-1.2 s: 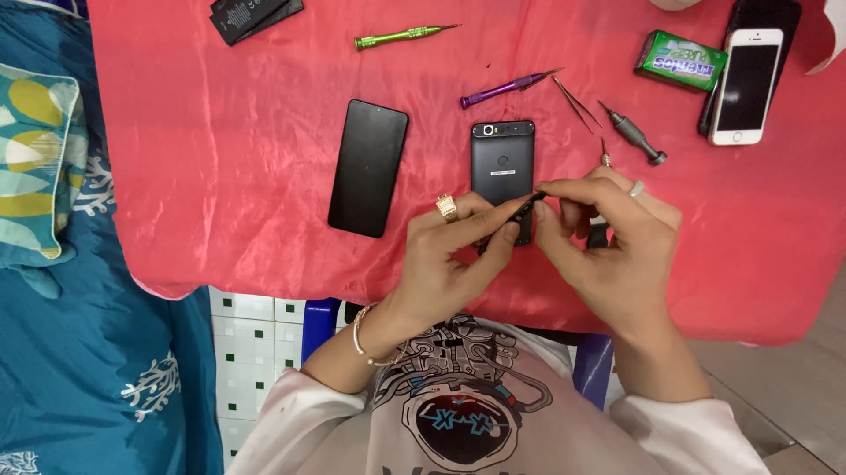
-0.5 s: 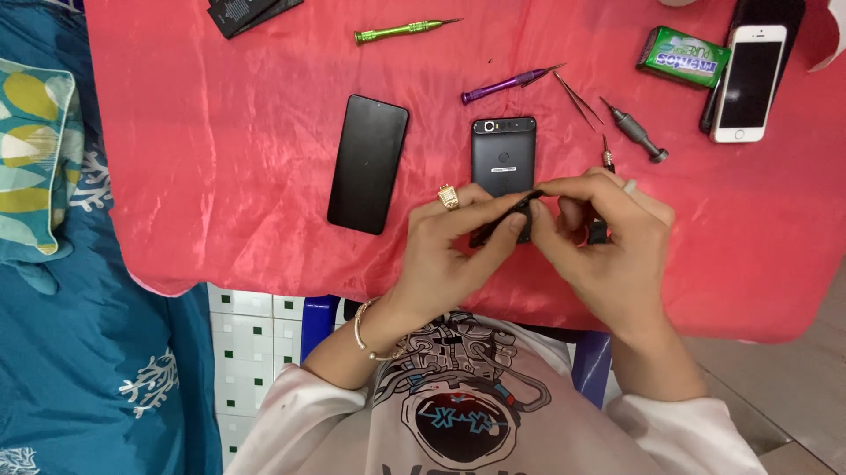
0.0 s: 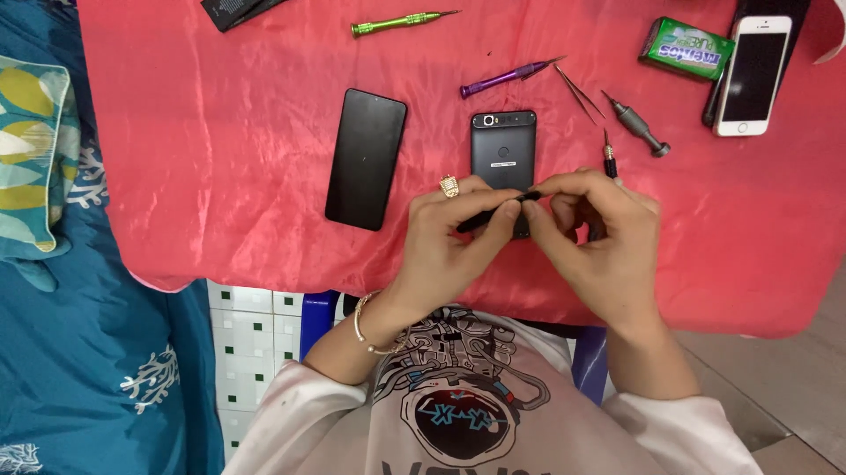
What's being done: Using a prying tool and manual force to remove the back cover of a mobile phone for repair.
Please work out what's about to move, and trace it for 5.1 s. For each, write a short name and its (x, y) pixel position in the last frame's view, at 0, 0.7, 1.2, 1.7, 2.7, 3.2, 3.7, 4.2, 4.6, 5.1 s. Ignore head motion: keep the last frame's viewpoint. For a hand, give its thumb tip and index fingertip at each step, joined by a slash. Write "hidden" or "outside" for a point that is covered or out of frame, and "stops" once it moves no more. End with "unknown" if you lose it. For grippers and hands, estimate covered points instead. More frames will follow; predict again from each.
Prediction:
small black camera cover strip: (500, 211) (505, 202) (507, 191) (515, 198) (516, 200) (521, 206) (519, 205) (518, 205) (516, 204) (511, 207)
left hand: (515, 203)/(527, 196) (502, 199)/(528, 201) (495, 195)/(520, 184) (504, 207)/(526, 188) (503, 207)/(524, 189) (510, 213)/(532, 195) (506, 210)/(532, 196) (506, 210)/(528, 196) (502, 208)/(528, 226) (493, 199)/(527, 194)
right hand: (530, 200)/(537, 192) (525, 203)/(528, 185) (528, 202)/(536, 198) (531, 199)/(521, 212) (537, 209)/(546, 208) (530, 205)/(544, 189) (529, 203)/(541, 191) (526, 201)/(536, 188) (521, 203)/(535, 190) (529, 195)/(535, 182)

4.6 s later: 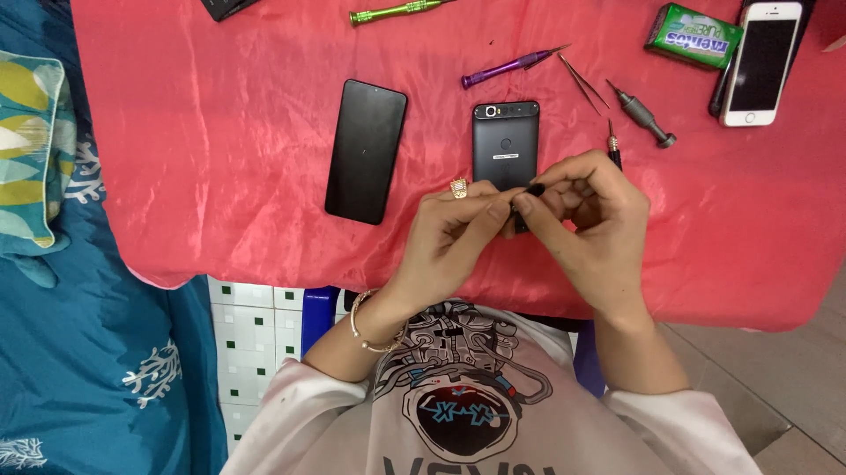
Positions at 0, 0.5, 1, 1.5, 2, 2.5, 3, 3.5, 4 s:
small black camera cover strip: (521, 197) (515, 199) (527, 169) (547, 146) (501, 106) (495, 107) (494, 107) (501, 104) (509, 110)
left hand: (507, 201)/(533, 219) (497, 192)/(532, 186) (496, 178)/(523, 172) (490, 164)/(508, 158) (467, 117)/(476, 102) (471, 113)/(474, 95) (476, 108)/(481, 93) (479, 103)/(482, 93) (493, 113)/(482, 101)
right hand: (526, 195)/(540, 182) (533, 187)/(539, 174) (537, 185)/(536, 150) (535, 160)/(552, 132) (509, 109)/(513, 93) (499, 115)/(497, 95) (499, 115)/(495, 95) (512, 119)/(511, 101) (541, 113)/(543, 103)

